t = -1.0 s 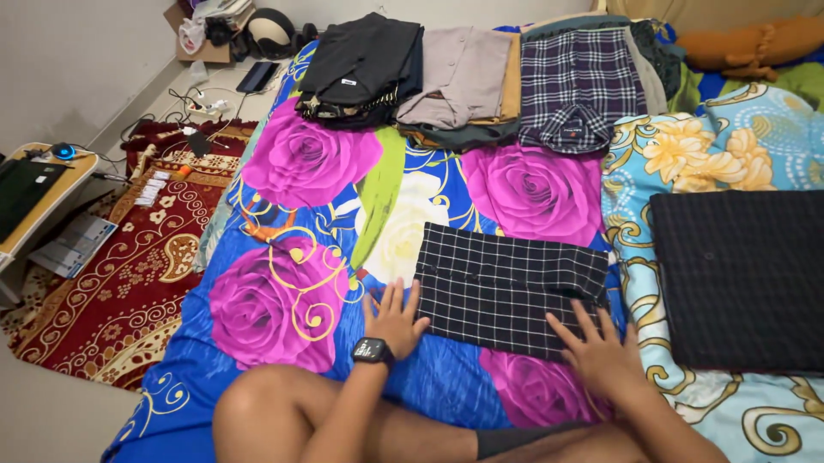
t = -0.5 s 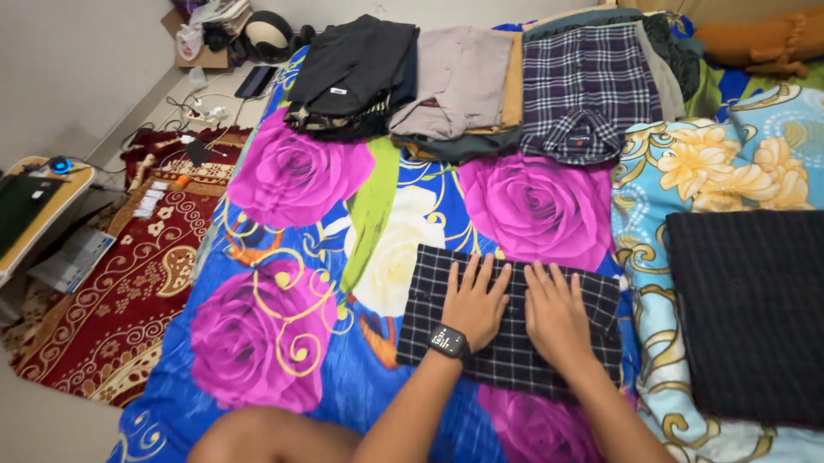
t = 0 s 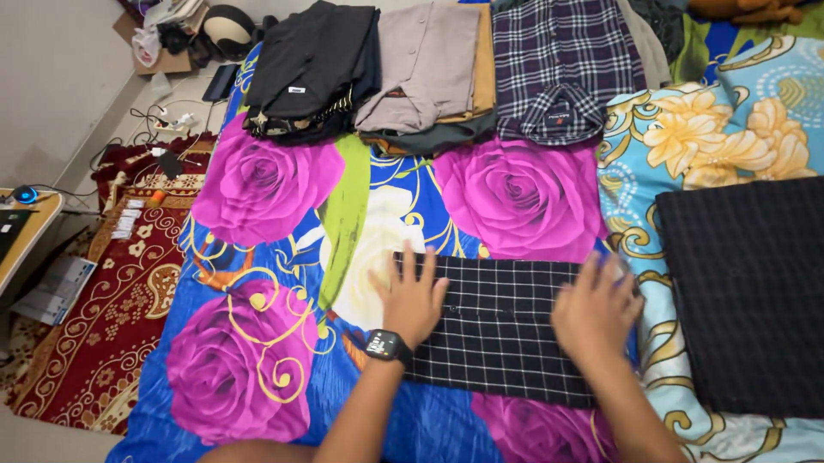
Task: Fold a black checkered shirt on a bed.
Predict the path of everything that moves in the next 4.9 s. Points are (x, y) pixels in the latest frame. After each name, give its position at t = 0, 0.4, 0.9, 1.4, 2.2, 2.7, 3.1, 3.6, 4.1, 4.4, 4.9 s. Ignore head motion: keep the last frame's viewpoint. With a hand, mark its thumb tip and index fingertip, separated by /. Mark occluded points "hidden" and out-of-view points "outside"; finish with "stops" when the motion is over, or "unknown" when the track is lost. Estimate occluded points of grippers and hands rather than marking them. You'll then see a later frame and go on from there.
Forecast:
black checkered shirt: (500, 325) (500, 325) (500, 325) (500, 325) (491, 447) (490, 392) (492, 375) (491, 381) (490, 381) (487, 392) (750, 325)
left hand: (447, 284)/(432, 250) (440, 311)/(424, 273) (421, 347)/(403, 311) (405, 373)/(410, 348) (361, 359)/(353, 339) (434, 370)/(423, 328) (404, 371)/(375, 350) (419, 386)/(396, 344) (413, 382)/(390, 346) (410, 394)/(387, 349) (588, 349)/(551, 285)
right hand: (563, 290)/(594, 256) (511, 316)/(520, 277) (530, 350)/(532, 310) (541, 380)/(535, 354) (575, 352)/(580, 343) (525, 354)/(524, 323) (582, 358)/(613, 346) (564, 365)/(578, 340) (556, 367)/(566, 332) (559, 367)/(556, 349) outside

